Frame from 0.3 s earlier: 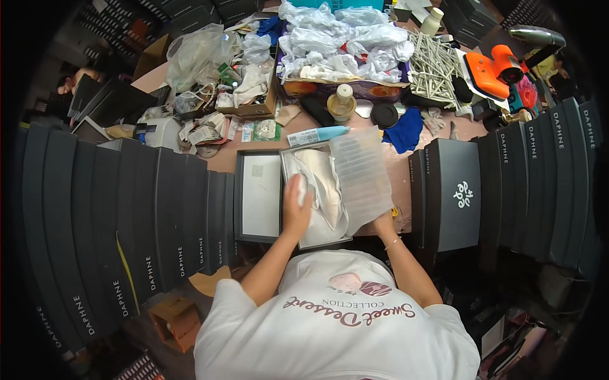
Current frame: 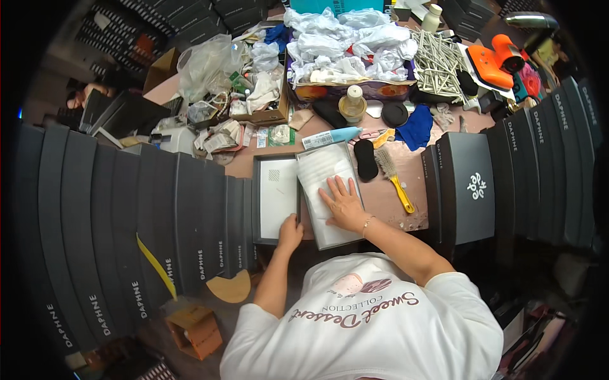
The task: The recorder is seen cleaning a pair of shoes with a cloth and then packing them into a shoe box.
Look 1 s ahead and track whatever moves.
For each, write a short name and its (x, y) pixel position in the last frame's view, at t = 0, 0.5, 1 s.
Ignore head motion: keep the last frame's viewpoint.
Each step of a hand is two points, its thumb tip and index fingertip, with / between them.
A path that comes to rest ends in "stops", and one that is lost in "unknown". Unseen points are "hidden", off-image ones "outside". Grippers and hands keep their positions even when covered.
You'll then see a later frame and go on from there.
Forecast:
dark gray DAPHNE shoe box lid: (278, 198) (345, 194) (321, 189)
translucent white wrapping sheet: (328, 190) (302, 171) hidden
shoe box base: (331, 199) (314, 196) (339, 169)
left hand: (302, 222)/(295, 217) (320, 229)/(314, 217) (298, 200)/(303, 199)
right hand: (326, 221)/(321, 188) (365, 193)/(369, 178) (334, 187)/(348, 182)

